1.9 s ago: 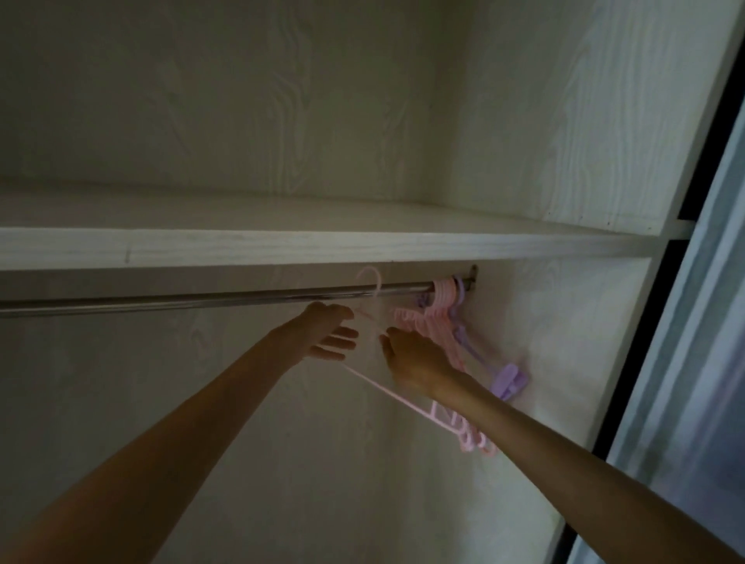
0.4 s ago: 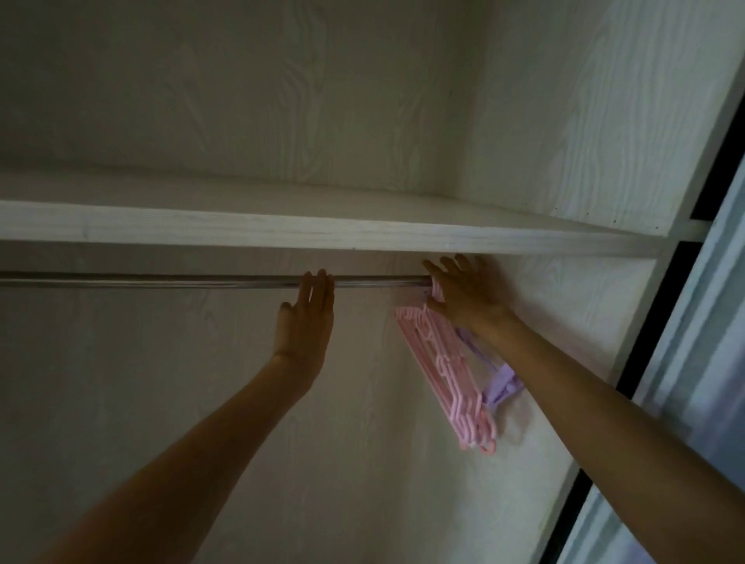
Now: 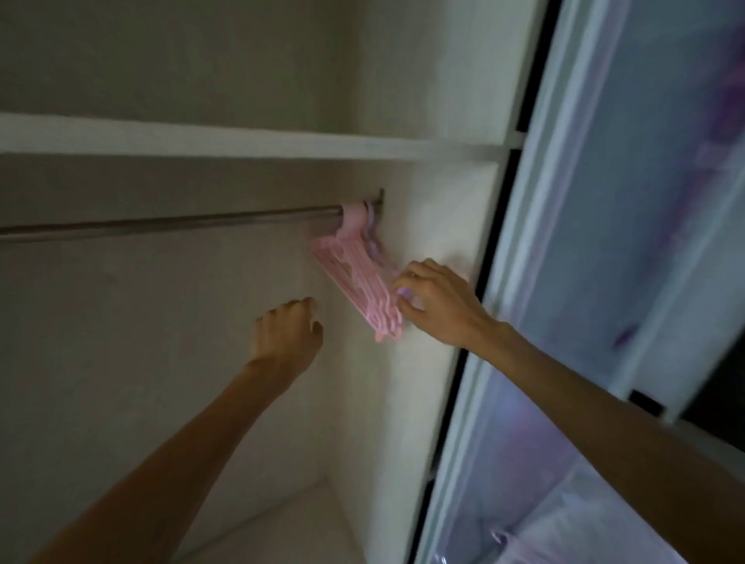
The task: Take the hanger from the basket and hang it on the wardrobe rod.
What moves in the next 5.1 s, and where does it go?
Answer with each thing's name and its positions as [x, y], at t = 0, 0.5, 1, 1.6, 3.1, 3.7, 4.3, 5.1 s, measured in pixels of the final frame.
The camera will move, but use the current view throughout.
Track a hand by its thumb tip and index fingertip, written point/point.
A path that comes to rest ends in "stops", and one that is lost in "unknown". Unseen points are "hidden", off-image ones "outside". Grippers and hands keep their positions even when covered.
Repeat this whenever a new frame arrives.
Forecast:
left hand: [314, 319]/[317, 300] outside outside outside outside outside outside outside
right hand: [398, 298]/[395, 297] outside outside outside outside outside outside outside

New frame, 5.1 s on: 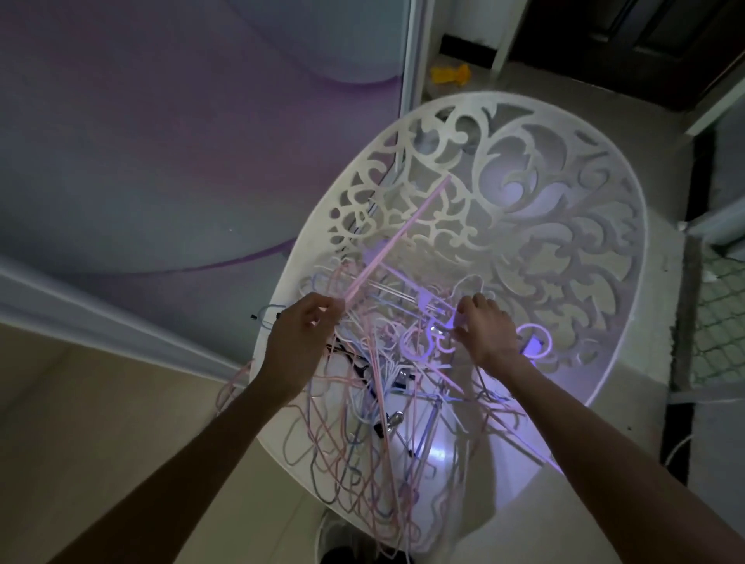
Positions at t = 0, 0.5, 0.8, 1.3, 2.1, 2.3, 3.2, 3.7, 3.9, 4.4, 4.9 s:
pink plastic hanger: [355, 293] [286, 255] [256, 296] outside hidden hidden hidden hidden hidden hidden hidden
purple clip hanger: [448, 308] [469, 252] [484, 225] [410, 394] hidden hidden hidden hidden hidden hidden hidden
left hand: [341, 302]/[346, 313] [251, 264]/[256, 281] [247, 272]/[247, 295] [25, 485]/[95, 469] unknown
right hand: [457, 325]/[464, 309] [495, 269]/[501, 267] [513, 247]/[517, 243] [437, 413]/[477, 404] unknown

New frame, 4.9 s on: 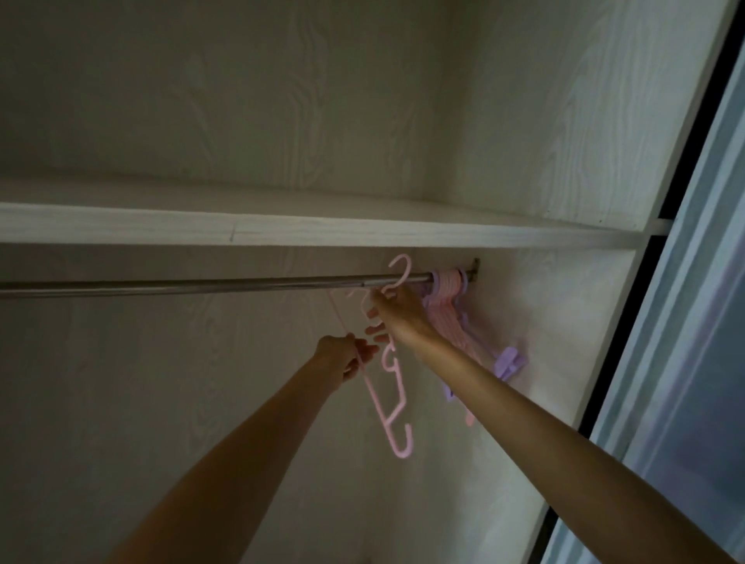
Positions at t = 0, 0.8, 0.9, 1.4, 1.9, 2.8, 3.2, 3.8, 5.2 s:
pink plastic hanger: [378, 366] [414, 358] [409, 363] [422, 356] [419, 342] stops
left hand: [353, 338]/[369, 348] [312, 324]/[320, 283] [316, 328]/[321, 284] [331, 309]/[331, 263] [391, 420]/[394, 394] outside outside outside outside
right hand: [373, 290]/[371, 300] [399, 293]/[416, 267] [390, 295]/[397, 261] [429, 302]/[425, 274] [508, 399]/[494, 389] outside outside outside outside

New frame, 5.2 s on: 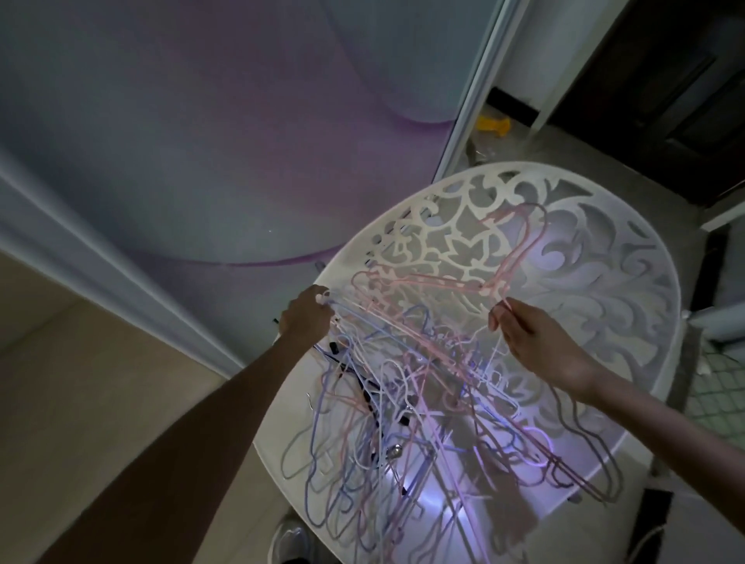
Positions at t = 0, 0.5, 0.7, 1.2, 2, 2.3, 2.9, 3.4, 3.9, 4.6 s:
pink wire hanger: [489, 331] [492, 325] [497, 330] [504, 308] [522, 320] [529, 315] [465, 447] hidden hidden hidden
pink wire hanger: [483, 337] [486, 332] [492, 337] [492, 319] [511, 330] [515, 327] [425, 412] outside hidden hidden
left hand: [325, 305]/[324, 291] [351, 306]/[325, 299] [346, 308]/[335, 300] [351, 301]/[340, 292] [355, 288]/[340, 295] [348, 303]/[318, 294] [314, 341]/[318, 304] unknown
right hand: [497, 304]/[492, 327] [458, 270]/[481, 294] [475, 268]/[482, 292] [457, 255]/[454, 272] [502, 282]/[495, 293] [543, 272]/[523, 278] [403, 364]/[405, 355] unknown

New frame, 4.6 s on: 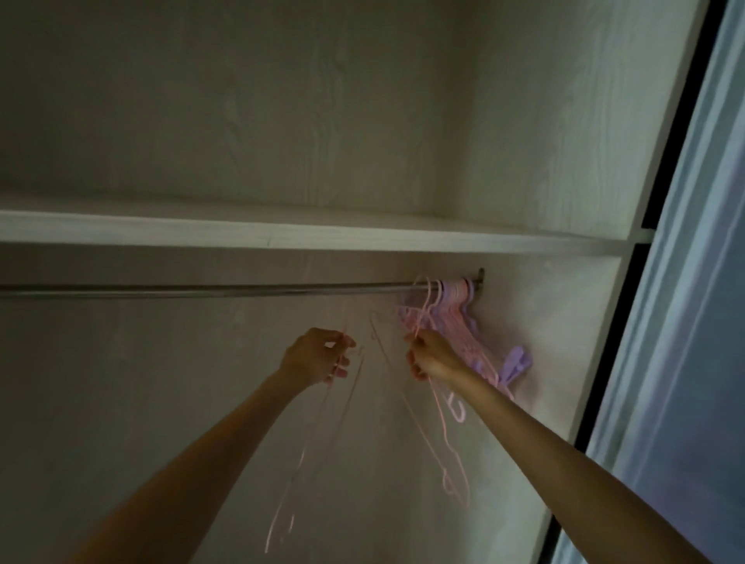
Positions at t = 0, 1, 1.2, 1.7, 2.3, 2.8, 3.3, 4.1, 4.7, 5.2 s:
pink wire hanger: [425, 390] [423, 342] [428, 344] [425, 381] [425, 381] [435, 380] [414, 382] [414, 382] hidden hidden
pink wire hanger: [320, 419] [349, 393] [356, 399] [395, 398] [390, 389] [418, 381] [404, 382] [404, 382] hidden hidden
left hand: [347, 335]/[354, 346] [351, 327]/[355, 334] [356, 325]/[360, 333] [383, 321]/[380, 329] [350, 298]/[355, 281] [354, 328]/[355, 276] [361, 338]/[356, 294] outside outside outside
right hand: [419, 344]/[406, 342] [400, 304]/[399, 279] [429, 316]/[430, 286] [373, 360]/[381, 354] [389, 345]/[400, 335] [413, 315]/[421, 287] [434, 320]/[438, 292] outside outside outside

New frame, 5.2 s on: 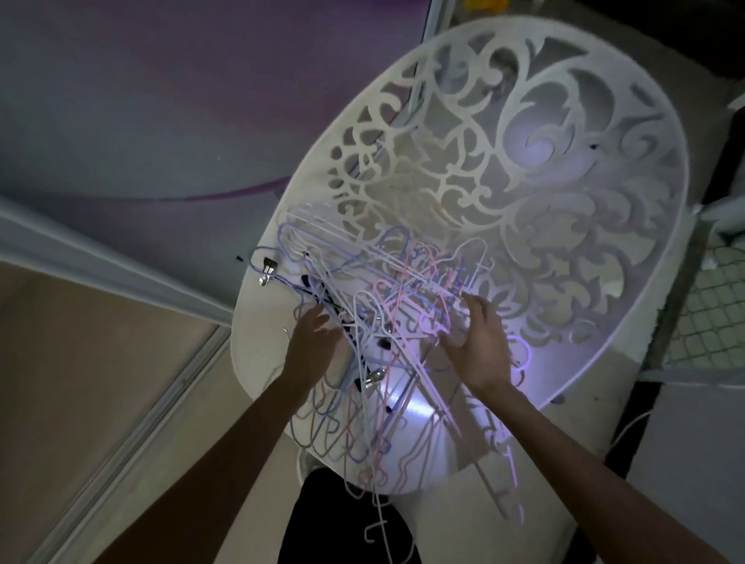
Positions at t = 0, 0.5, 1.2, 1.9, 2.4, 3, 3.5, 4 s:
lilac-pink plastic hanger: [460, 384] [464, 385] [477, 380] [497, 359] [537, 332] [556, 310] [544, 273] [569, 292]
white wire hanger: [378, 430] [378, 430] [403, 403] [348, 418] [371, 449] [391, 410] [387, 431] [391, 478]
left hand: [337, 328]/[324, 305] [345, 422]/[341, 399] [392, 392]/[394, 403] [340, 356]/[343, 334] [351, 363]/[362, 361] [399, 301]/[389, 342] [370, 323]/[369, 321] [364, 327]/[367, 316]
right hand: [440, 331]/[464, 296] [448, 424]/[445, 405] [459, 401]/[448, 391] [497, 418]/[530, 360] [562, 394]/[565, 303] [594, 350]/[547, 261] [539, 286]/[509, 245] [601, 369]/[589, 301]

